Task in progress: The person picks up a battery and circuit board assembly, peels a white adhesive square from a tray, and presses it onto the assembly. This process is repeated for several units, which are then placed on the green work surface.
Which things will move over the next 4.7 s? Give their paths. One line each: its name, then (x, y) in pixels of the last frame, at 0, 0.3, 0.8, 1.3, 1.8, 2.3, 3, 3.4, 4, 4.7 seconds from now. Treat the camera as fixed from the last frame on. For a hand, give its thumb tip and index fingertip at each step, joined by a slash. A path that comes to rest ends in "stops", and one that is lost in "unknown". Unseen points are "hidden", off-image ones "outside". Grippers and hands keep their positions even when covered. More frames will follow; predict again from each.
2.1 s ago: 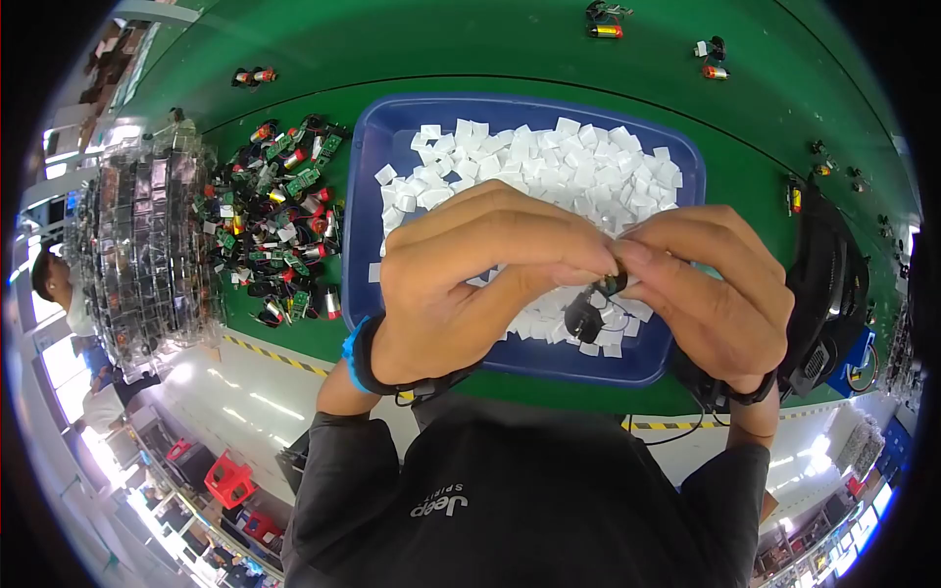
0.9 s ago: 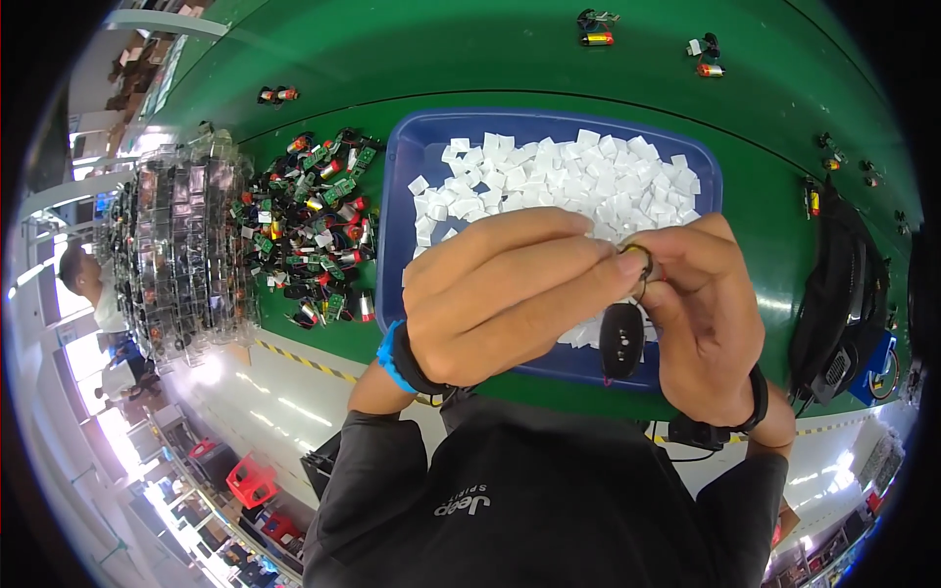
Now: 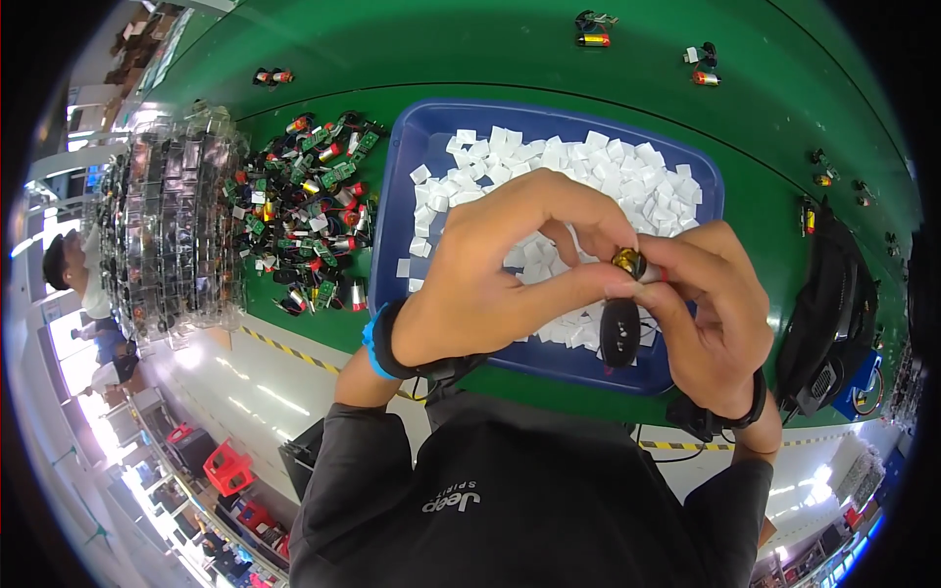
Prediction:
battery and circuit board assembly: (626, 291) (631, 272) (659, 238) (651, 270) (616, 280) (622, 254) (635, 223) (670, 256) (666, 250) (527, 84)
left hand: (620, 293)/(609, 233) (624, 277)/(611, 212) (622, 279)/(622, 224) (600, 257)/(623, 230) (596, 245)/(605, 262) (618, 285)/(633, 249) (620, 279)/(621, 208) (617, 291)/(630, 217) (604, 266)/(627, 220) (446, 39)/(434, 31)
right hand: (627, 292)/(641, 242) (644, 274)/(645, 225) (668, 255)/(672, 214) (647, 292)/(657, 256) (642, 306)/(643, 298) (656, 285)/(661, 278) (676, 284)/(701, 257) (649, 299)/(675, 251) (663, 263)/(653, 248) (635, 294)/(632, 243)

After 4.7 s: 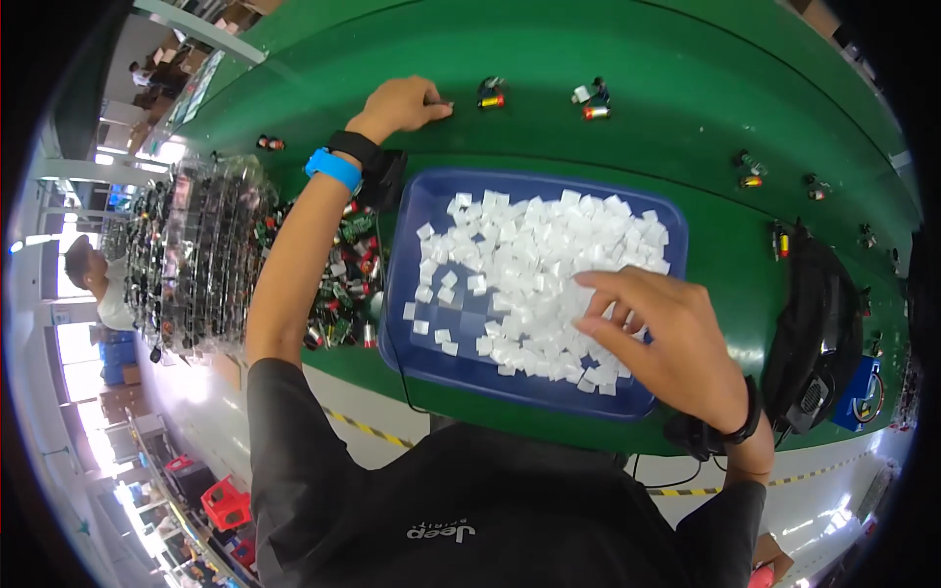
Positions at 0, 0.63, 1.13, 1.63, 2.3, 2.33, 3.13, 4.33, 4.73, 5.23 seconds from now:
battery and circuit board assembly: (468, 167) (396, 113) stops
battery and circuit board assembly: (490, 94) (551, 183) (600, 258) (597, 242) (593, 244) (591, 242) (597, 286) (591, 270) (593, 273) (594, 264)
left hand: (447, 110)/(438, 102) (550, 199)/(546, 162) (568, 280)/(583, 268) (572, 244)/(583, 239) (580, 277)/(575, 247) (577, 275)/(572, 245) (576, 291)/(580, 262) (586, 297)/(591, 245) (587, 304)/(587, 243) (585, 295)/(585, 241)
right hand: (595, 322)/(588, 278) (625, 268)/(628, 229) (618, 275)/(623, 241) (618, 262)/(626, 243) (622, 272)/(622, 260) (625, 275)/(623, 261) (618, 306)/(616, 272) (625, 299)/(635, 267) (603, 313)/(622, 278) (614, 287)/(632, 248)

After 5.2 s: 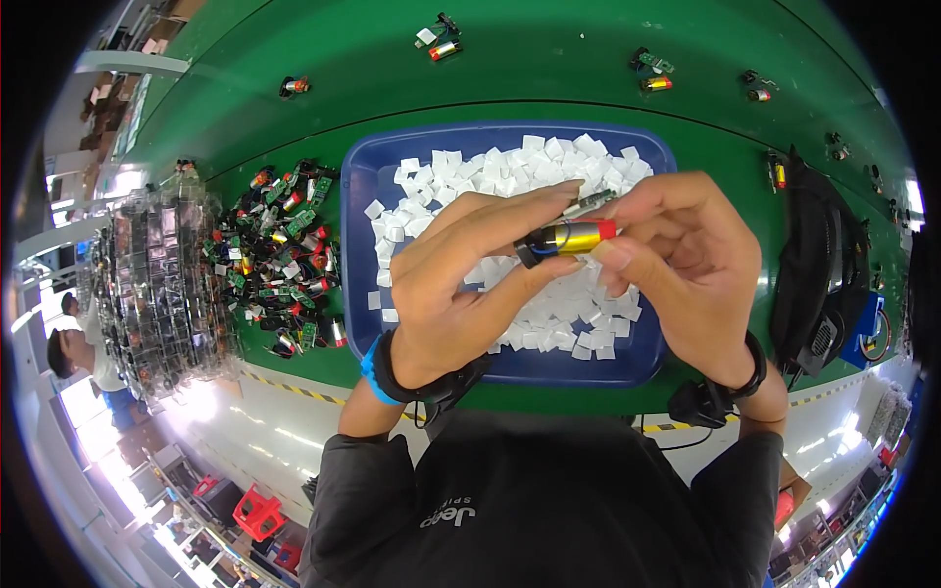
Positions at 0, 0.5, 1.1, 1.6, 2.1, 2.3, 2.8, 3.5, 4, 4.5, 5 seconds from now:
battery and circuit board assembly: (573, 229) (573, 230) (585, 242) (561, 265) (354, 71) (311, 89) stops
battery and circuit board assembly: (441, 40) (441, 40) (441, 40) (441, 40) (441, 40) (441, 40) (571, 116) (601, 198) (567, 215) (549, 193) (574, 200)
left hand: (566, 261)/(558, 197) (562, 254)/(562, 199) (570, 262)/(574, 213) (569, 280)/(584, 255) (358, 78)/(347, 80) (373, 48)/(373, 29) (511, 89)/(539, 79) (584, 260)/(576, 195) (562, 270)/(576, 213) (566, 260)/(566, 201) (573, 263)/(570, 206)
right hand: (601, 251)/(619, 201) (610, 231)/(617, 201) (617, 233)/(617, 186) (588, 307)/(593, 255) (593, 280)/(593, 223) (596, 279)/(599, 233) (587, 276)/(589, 228) (613, 220)/(612, 191) (609, 249)/(612, 222) (614, 217)/(620, 202) (642, 177)/(633, 152)

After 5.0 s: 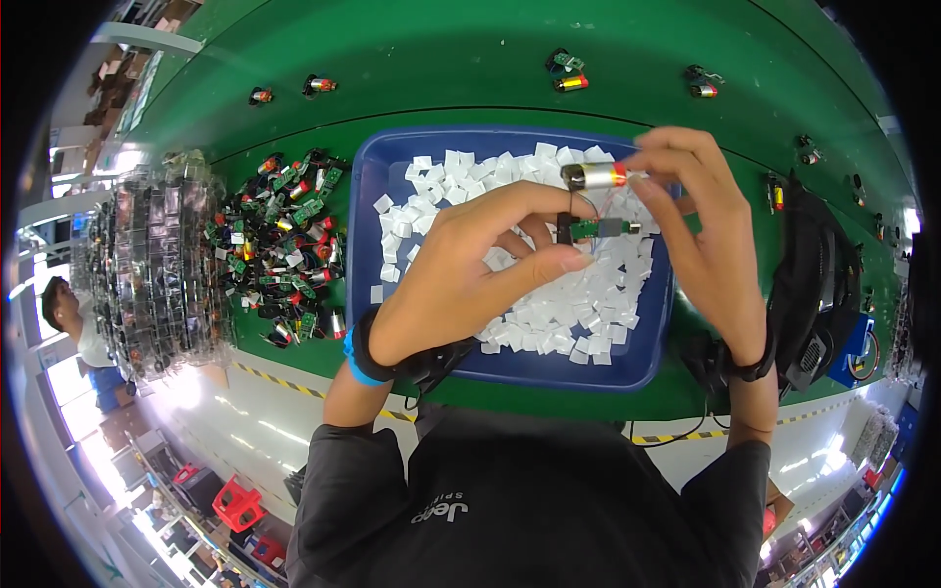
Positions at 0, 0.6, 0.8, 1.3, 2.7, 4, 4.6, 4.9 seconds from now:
battery and circuit board assembly: (595, 206) (604, 234) (594, 251) (556, 275) (567, 251) (595, 228) (588, 246) (592, 257)
left hand: (579, 268)/(579, 214) (575, 268)/(573, 226) (562, 263)/(567, 239) (548, 240)/(564, 242) (567, 284)/(589, 236) (583, 268)/(579, 202) (576, 262)/(582, 212) (589, 265)/(596, 244)
right hand: (648, 190)/(642, 166) (625, 263)/(631, 214) (621, 272)/(629, 232) (613, 283)/(608, 272) (629, 280)/(613, 253) (635, 239)/(640, 198) (611, 259)/(611, 204) (603, 290)/(602, 235)

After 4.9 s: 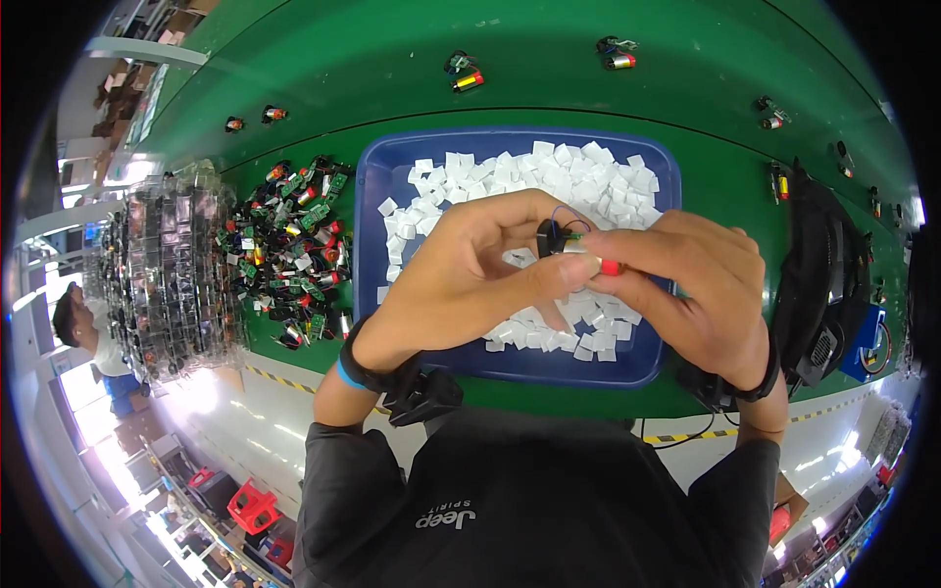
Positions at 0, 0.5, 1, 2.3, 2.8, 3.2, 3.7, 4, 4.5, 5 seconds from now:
battery and circuit board assembly: (578, 248) (382, 137) (312, 108) stops
battery and circuit board assembly: (465, 72) (465, 72) (442, 82) (608, 184) (590, 223) (575, 216) (576, 234) (575, 235) (573, 224) (602, 235)
left hand: (585, 260)/(593, 240) (403, 71)/(392, 58) (431, 73)/(438, 59) (570, 247)/(557, 169) (574, 243)/(570, 196) (564, 229)/(567, 190) (564, 237)/(577, 196) (565, 258)/(590, 213) (582, 267)/(581, 202) (585, 279)/(587, 206)
right hand: (603, 285)/(596, 230) (598, 309)/(597, 272) (599, 311)/(613, 286) (623, 212)/(627, 196) (630, 239)/(625, 212) (632, 237)/(637, 195) (629, 280)/(618, 251) (630, 277)/(603, 243) (627, 271)/(633, 226) (631, 273)/(638, 235)

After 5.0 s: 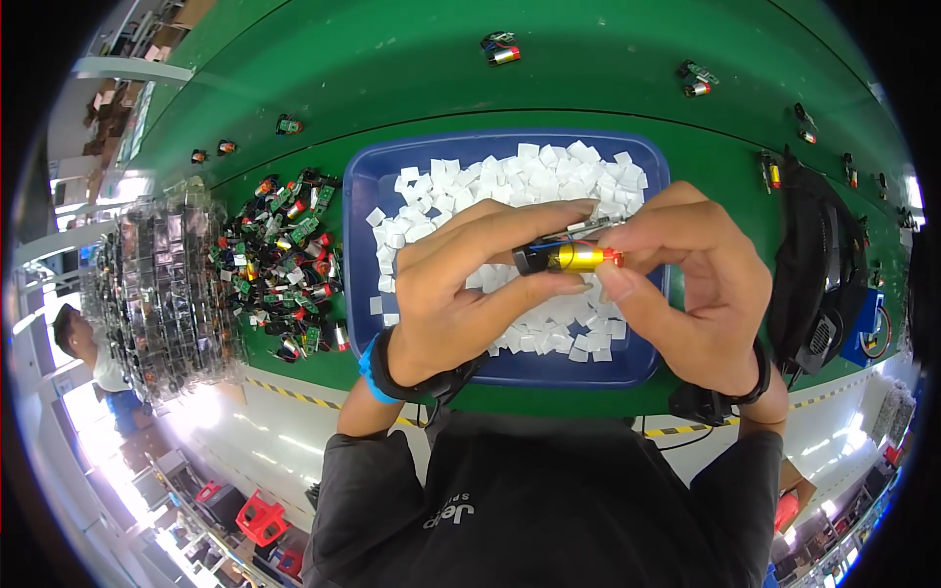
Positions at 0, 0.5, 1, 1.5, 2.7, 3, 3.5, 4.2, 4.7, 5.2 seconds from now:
battery and circuit board assembly: (572, 247) (576, 245) (562, 252) (510, 130) (392, 71) stops
battery and circuit board assembly: (500, 49) (500, 49) (500, 49) (500, 49) (601, 224) (586, 233) (610, 239) (616, 236) (592, 195) (579, 192)
left hand: (569, 284)/(566, 210) (562, 261)/(565, 206) (560, 267)/(570, 222) (499, 134)/(504, 124) (553, 231)/(547, 194) (528, 224)/(543, 194) (533, 244)/(567, 208) (562, 234)/(576, 212) (553, 219)/(566, 201) (550, 224)/(553, 194)
right hand: (614, 276)/(618, 238) (611, 257)/(620, 206) (589, 279)/(589, 227) (596, 256)/(597, 165) (594, 246)/(592, 186) (602, 241)/(598, 208) (614, 239)/(612, 202) (621, 233)/(615, 197) (624, 235)/(631, 217) (632, 196)/(633, 165)

